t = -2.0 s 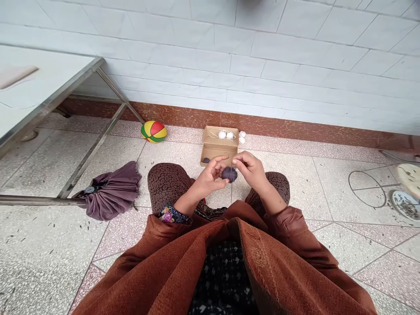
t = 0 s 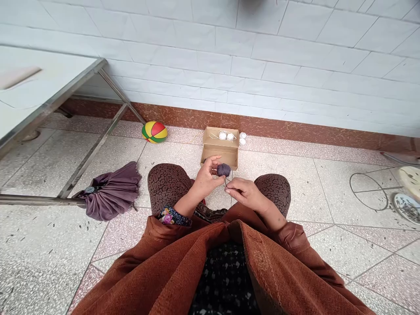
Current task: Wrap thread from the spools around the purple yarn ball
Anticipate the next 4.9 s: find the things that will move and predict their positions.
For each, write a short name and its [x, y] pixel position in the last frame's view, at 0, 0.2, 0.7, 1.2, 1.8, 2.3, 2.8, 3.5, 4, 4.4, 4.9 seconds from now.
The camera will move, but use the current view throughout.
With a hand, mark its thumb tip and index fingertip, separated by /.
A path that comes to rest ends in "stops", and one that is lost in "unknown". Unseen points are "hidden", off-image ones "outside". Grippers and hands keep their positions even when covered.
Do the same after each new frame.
purple yarn ball: [223, 170] [229, 176] [222, 168] [223, 169] [225, 171] [226, 169] [226, 173] [223, 169] [225, 170] [227, 172] [230, 173]
left hand: [226, 178]/[222, 158] [229, 185]/[230, 162] [225, 175]/[223, 162] [226, 176]/[226, 160] [227, 179]/[226, 157] [227, 176]/[228, 160] [228, 183]/[228, 161] [228, 177]/[225, 164] [228, 177]/[226, 165] [233, 178]/[228, 163] [232, 179]/[233, 167]
right hand: [225, 190]/[225, 193] [233, 169]/[232, 172] [226, 185]/[225, 188] [227, 169]/[228, 174] [232, 172]/[230, 174] [229, 169]/[230, 174] [230, 175]/[229, 177] [229, 189]/[228, 191] [229, 176]/[231, 180] stops

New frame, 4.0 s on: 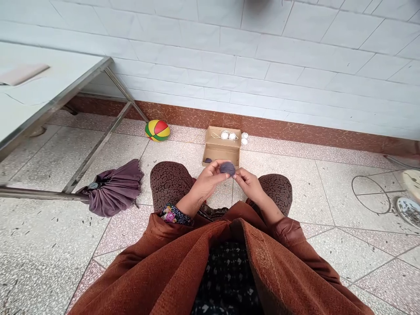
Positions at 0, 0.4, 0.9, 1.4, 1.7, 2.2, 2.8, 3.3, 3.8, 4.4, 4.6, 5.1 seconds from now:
purple yarn ball: [227, 169] [230, 171] [232, 173] [230, 173] [230, 164] [226, 147] [224, 123] [227, 124] [234, 136] [226, 132] [232, 140] [225, 132]
left hand: [230, 176]/[229, 164] [235, 177]/[230, 163] [234, 178]/[235, 166] [235, 180]/[228, 166] [229, 167]/[228, 155] [230, 151]/[228, 142] [228, 127]/[225, 119] [230, 127]/[227, 119] [234, 139]/[235, 127] [229, 135]/[227, 128] [233, 143]/[233, 131] [227, 132]/[225, 130]
right hand: [231, 175]/[232, 180] [231, 178]/[229, 181] [232, 176]/[232, 180] [235, 171]/[234, 174] [229, 157]/[230, 161] [231, 159]/[230, 161] [223, 144]/[224, 150] [226, 137]/[227, 141] [237, 124]/[236, 131] [225, 145]/[225, 150] [234, 129]/[233, 135] [227, 143]/[227, 148]

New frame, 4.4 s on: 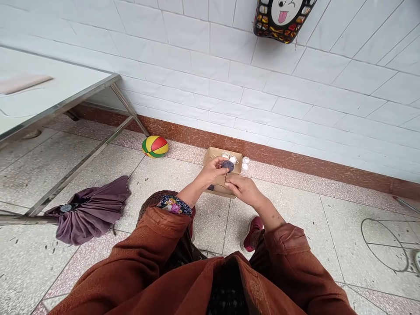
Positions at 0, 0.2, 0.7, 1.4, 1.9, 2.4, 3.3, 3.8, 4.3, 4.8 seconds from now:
purple yarn ball: [227, 166] [233, 177] [226, 166] [228, 166] [231, 174] [231, 176] [233, 173] [234, 179] [227, 170] [232, 174]
left hand: [231, 171]/[229, 161] [234, 181]/[235, 165] [228, 167]/[227, 163] [227, 167]/[229, 162] [231, 175]/[235, 163] [231, 183]/[235, 163] [235, 182]/[237, 165] [235, 188]/[237, 162] [230, 180]/[231, 165] [233, 181]/[237, 166]
right hand: [224, 183]/[223, 187] [236, 166]/[234, 170] [227, 181]/[226, 185] [230, 175]/[231, 180] [234, 166]/[234, 172] [234, 171]/[233, 175] [235, 169]/[236, 174] [235, 169]/[236, 173] [227, 183]/[231, 187] [232, 173]/[233, 178]

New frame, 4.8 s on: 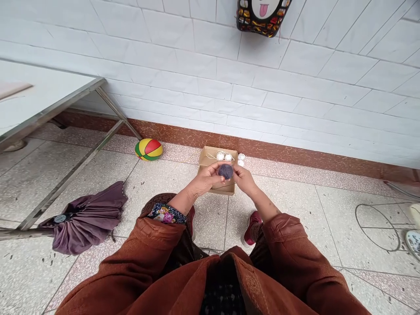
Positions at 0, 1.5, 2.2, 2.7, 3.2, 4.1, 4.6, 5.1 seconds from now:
purple yarn ball: [226, 171] [225, 170] [223, 172] [218, 165] [228, 175] [231, 177] [224, 173] [222, 167]
left hand: [227, 179]/[230, 164] [223, 172]/[223, 164] [225, 179]/[222, 167] [221, 172]/[218, 161] [229, 183]/[231, 166] [230, 185]/[232, 165] [225, 182]/[227, 166] [224, 173]/[223, 162]
right hand: [226, 171]/[228, 176] [226, 178]/[230, 180] [227, 169]/[228, 173] [222, 179]/[223, 183] [227, 166]/[228, 170] [229, 166]/[232, 171] [230, 173]/[231, 175] [226, 176]/[227, 179]

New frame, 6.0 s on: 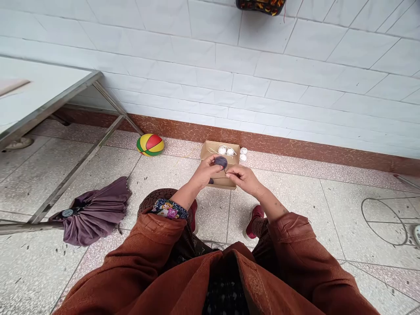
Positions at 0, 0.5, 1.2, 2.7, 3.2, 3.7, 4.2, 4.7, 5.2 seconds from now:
purple yarn ball: [220, 163] [228, 168] [232, 174] [226, 164] [234, 175] [222, 162] [232, 167] [230, 170] [224, 164]
left hand: [223, 168]/[224, 159] [228, 176]/[230, 161] [232, 181]/[234, 162] [228, 168]/[224, 161] [234, 182]/[235, 166] [226, 168]/[223, 158] [234, 175]/[234, 161] [232, 178]/[232, 167] [227, 168]/[224, 160]
right hand: [224, 175]/[226, 178] [229, 161]/[232, 167] [229, 162]/[232, 166] [228, 173]/[229, 177] [235, 162]/[238, 167] [228, 177]/[230, 181] [232, 167]/[234, 171] [237, 164]/[237, 169] [225, 176]/[228, 181]

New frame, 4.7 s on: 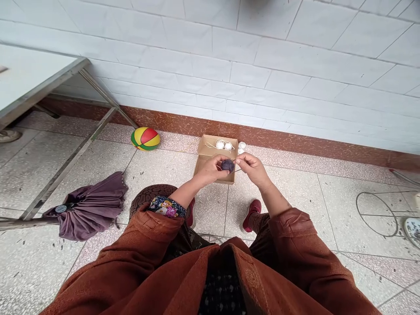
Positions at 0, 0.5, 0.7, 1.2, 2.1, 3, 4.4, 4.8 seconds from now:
purple yarn ball: [228, 165] [221, 159] [223, 162] [224, 159] [230, 167] [220, 160] [221, 159] [225, 165]
left hand: [230, 174]/[229, 162] [225, 163]/[222, 155] [226, 168]/[226, 156] [227, 163]/[227, 154] [230, 169]/[234, 152] [224, 163]/[225, 151] [220, 163]/[223, 157] [227, 169]/[229, 160]
right hand: [234, 160]/[234, 164] [222, 172]/[225, 176] [232, 165]/[231, 169] [225, 166]/[226, 170] [231, 156]/[233, 161] [222, 170]/[223, 173] [225, 161]/[227, 165] [235, 159]/[235, 163]

